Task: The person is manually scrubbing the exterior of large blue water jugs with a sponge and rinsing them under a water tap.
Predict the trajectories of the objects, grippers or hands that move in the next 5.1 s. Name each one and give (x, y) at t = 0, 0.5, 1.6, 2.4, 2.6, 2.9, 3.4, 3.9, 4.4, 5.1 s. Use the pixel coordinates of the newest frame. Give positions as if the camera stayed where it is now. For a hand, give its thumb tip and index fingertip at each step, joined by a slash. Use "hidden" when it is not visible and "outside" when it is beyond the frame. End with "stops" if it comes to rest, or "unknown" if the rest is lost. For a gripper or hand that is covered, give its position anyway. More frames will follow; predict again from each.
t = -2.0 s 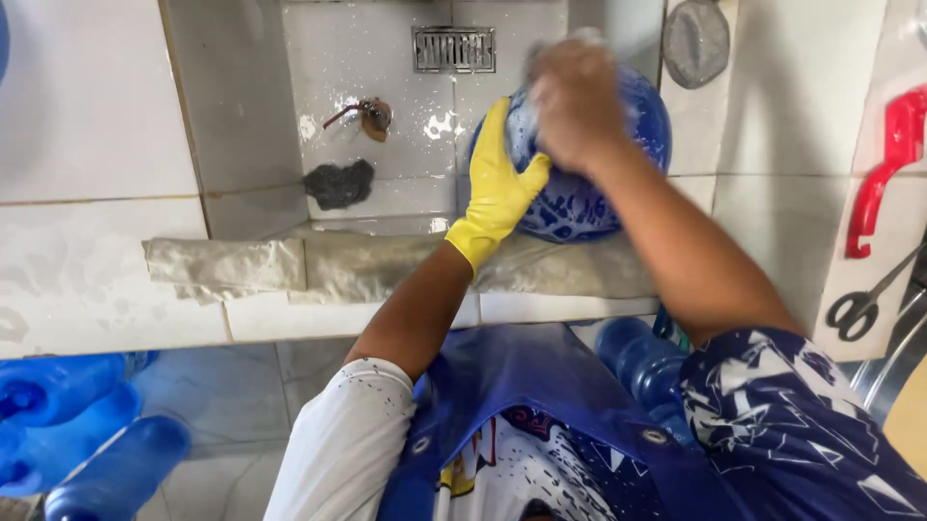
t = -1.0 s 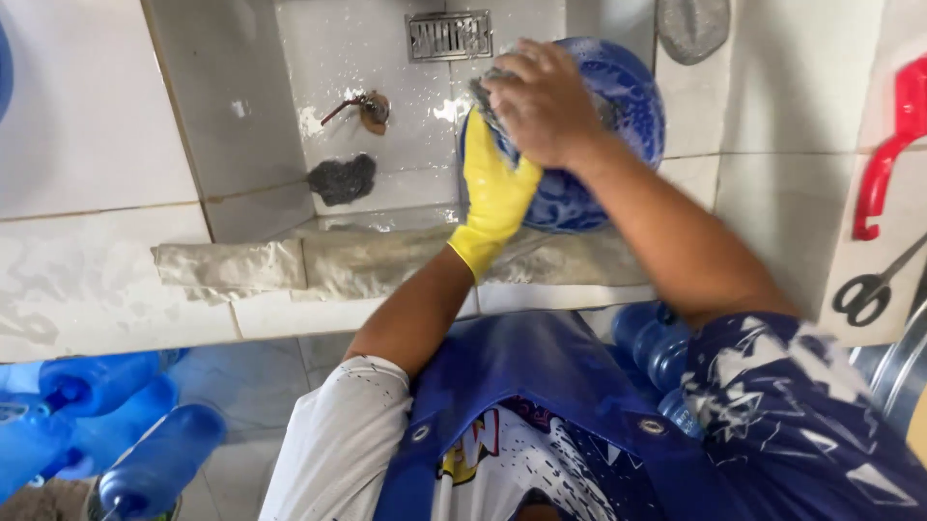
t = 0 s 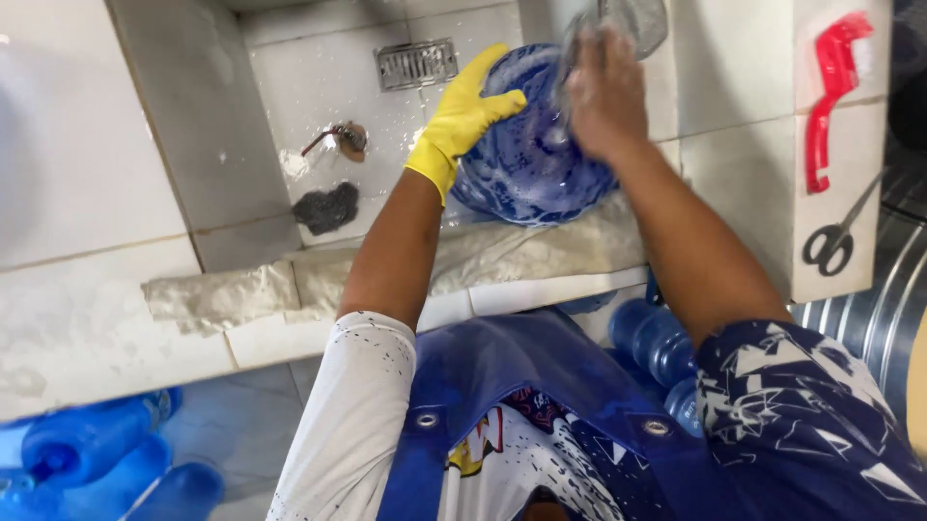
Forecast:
large blue water jug: (533, 137) (541, 140) (530, 135) (537, 136) (521, 130) (504, 144) (437, 127) (368, 128) (238, 89) (258, 76)
gray scrubbing sponge: (582, 65) (489, 86) (538, 63) (636, 91) (652, 99) (641, 120) stops
left hand: (523, 96)/(502, 47) (510, 153)/(453, 123) (511, 132)/(454, 94) (518, 138)/(457, 88) (502, 136)/(436, 91) (478, 141)/(423, 97) (501, 108)/(418, 52) (381, 100)/(302, 50) (136, 67)/(109, 61) (150, 37)/(118, 50)
right hand: (567, 72)/(573, 35) (482, 90)/(483, 86) (509, 38)/(511, 37) (632, 74)/(642, 45) (636, 88)/(652, 59) (556, 106)/(582, 99) (555, 74)/(534, 57) (456, 72)/(462, 68) outside outside

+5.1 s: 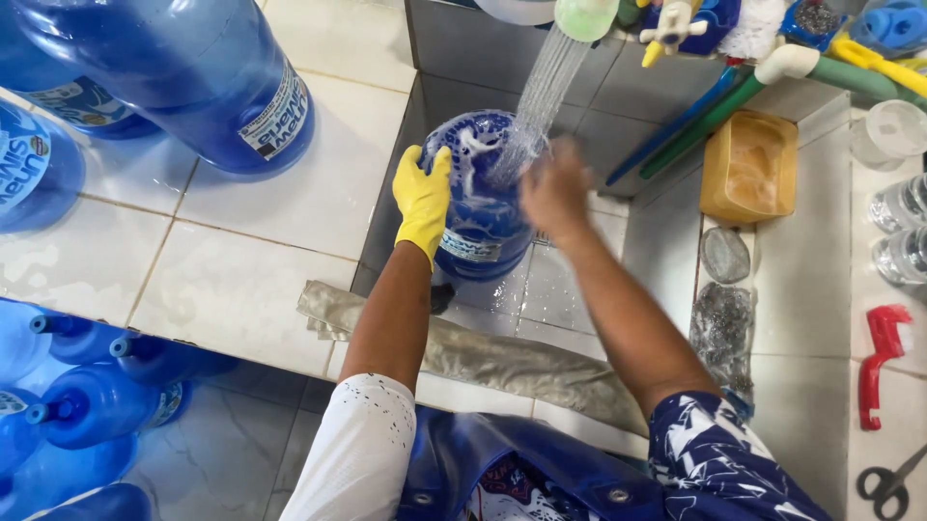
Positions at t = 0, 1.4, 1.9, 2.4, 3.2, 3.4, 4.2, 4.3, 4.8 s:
large blue water jug: (481, 191) (507, 209) (479, 183) (474, 166) (500, 235) (507, 197) (483, 200) (478, 196) (471, 193)
left hand: (446, 151)/(417, 149) (471, 151)/(470, 145) (475, 169)/(469, 150) (469, 137)/(463, 116) (485, 227)/(499, 219) (503, 187)/(491, 158) (467, 169)/(433, 149) (453, 166)/(422, 147) (450, 155)/(420, 139)
right hand: (529, 158)/(551, 142) (543, 194)/(557, 177) (510, 166)/(520, 153) (484, 176)/(516, 168) (453, 170)/(473, 183) (535, 185)/(542, 161) (479, 187)/(484, 167) (488, 181)/(497, 167) (495, 188)/(506, 178)

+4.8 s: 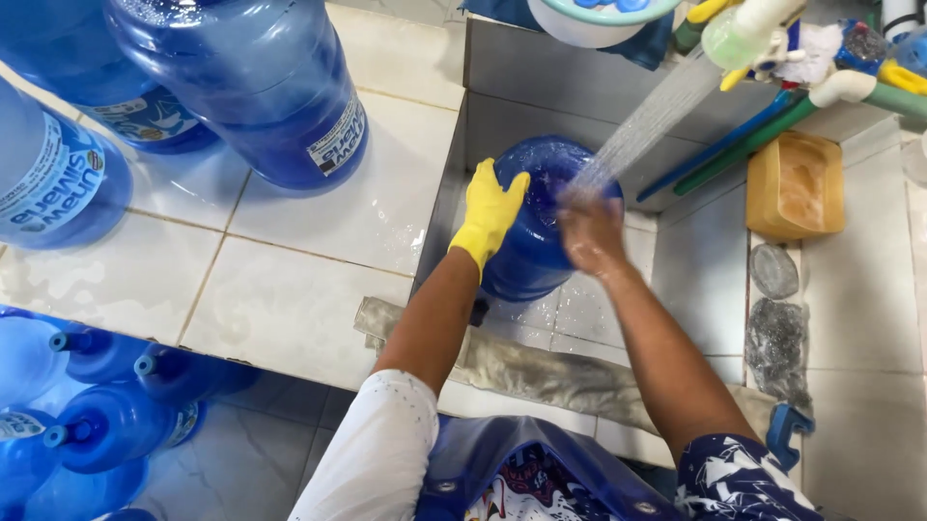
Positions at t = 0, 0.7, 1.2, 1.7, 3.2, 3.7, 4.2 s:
large blue water jug: (542, 214) (567, 236) (550, 199) (543, 185) (557, 209) (547, 206) (535, 202)
left hand: (525, 177)/(489, 160) (557, 195)/(507, 156) (527, 153)/(490, 140) (523, 147)/(483, 140) (562, 199)/(563, 182) unknown
right hand: (568, 209)/(575, 199) (558, 180)/(557, 170) (561, 185)/(558, 167) (561, 186)/(610, 179) (594, 208)/(595, 202) (552, 205)/(589, 192) (575, 223)/(571, 206)

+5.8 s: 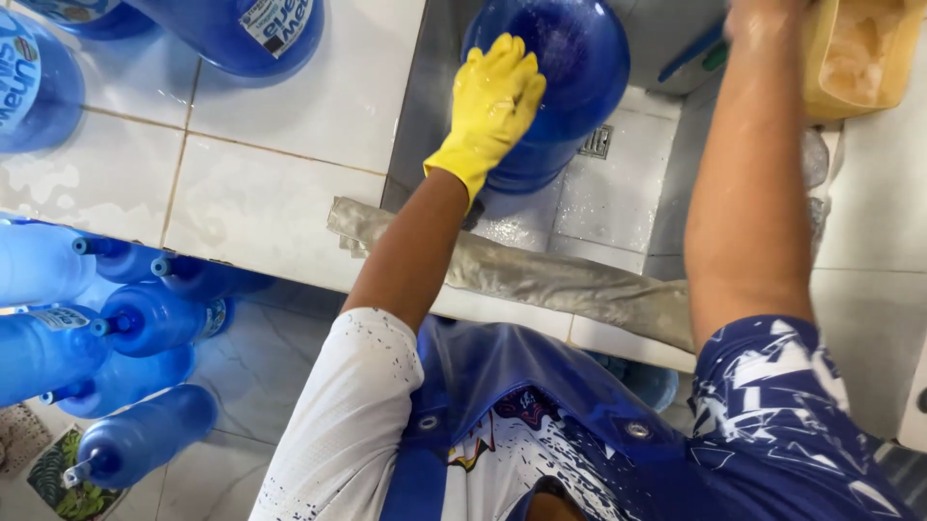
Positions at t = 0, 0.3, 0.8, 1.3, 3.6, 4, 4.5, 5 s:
large blue water jug: (547, 87) (573, 110) (521, 115) (507, 148) (567, 85) (535, 93) (547, 129) (533, 84)
left hand: (540, 78)/(529, 76) (499, 71)/(479, 34) (499, 67)/(474, 34) (470, 108)/(438, 76) (608, 13)/outside (503, 59)/(486, 15) (518, 114)/(481, 68) (515, 51)/(476, 18)
right hand: outside (636, 95)/(667, 93) (600, 80)/(630, 55) (575, 123)/(605, 94) (607, 63)/(622, 55) (533, 72)/(539, 74) (586, 67)/(591, 60) (562, 73)/(567, 68)

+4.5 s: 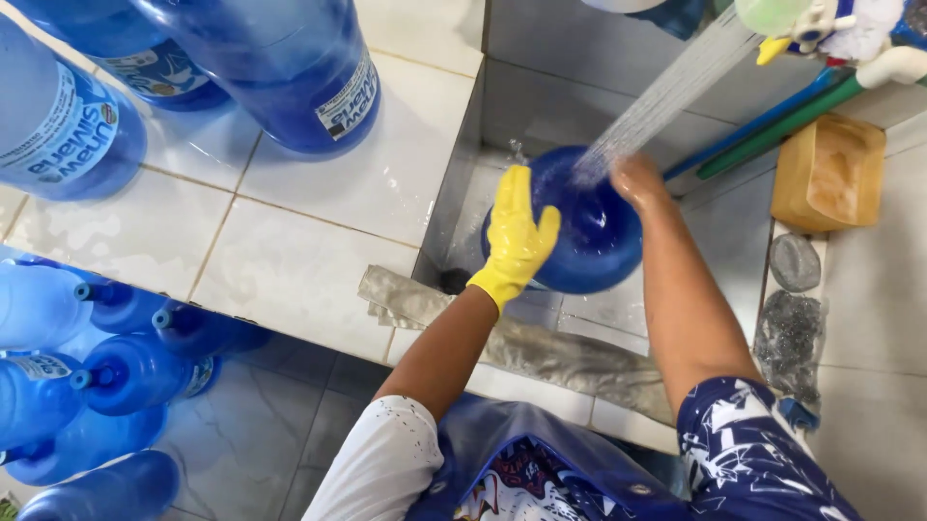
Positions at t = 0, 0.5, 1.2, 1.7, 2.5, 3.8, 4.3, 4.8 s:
large blue water jug: (572, 220) (563, 182) (532, 184) (557, 230) (566, 191) (597, 210) (590, 230) (585, 258)
left hand: (552, 207)/(525, 167) (548, 153)/(516, 125) (494, 126)/(457, 121) (530, 210)/(502, 174) (538, 174)/(513, 165) (603, 177)/(545, 145) (589, 211)/(530, 178) (486, 203)/(480, 233)
right hand: (605, 170)/(608, 165) (591, 176)/(594, 171) (548, 185)/(549, 191) (543, 151)/(549, 173) (619, 193)/(631, 189) unknown

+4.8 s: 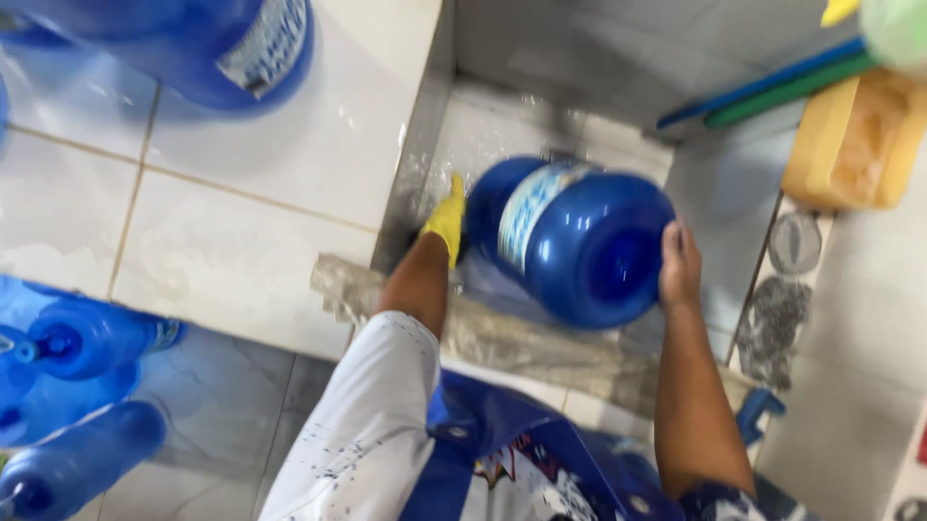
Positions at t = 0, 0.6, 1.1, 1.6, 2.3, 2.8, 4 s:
large blue water jug: (572, 239) (647, 224) (656, 362) (617, 428) (96, 444) outside outside
left hand: (460, 172)/(454, 201) (511, 120)/(508, 143) (562, 192)/(519, 227) (541, 208)/(507, 229) outside outside outside
right hand: (672, 220)/(674, 208) (751, 273)/(750, 221) (774, 277)/(754, 272) (773, 321)/(744, 306) (484, 261)/(489, 221) (99, 339)/(158, 215) outside

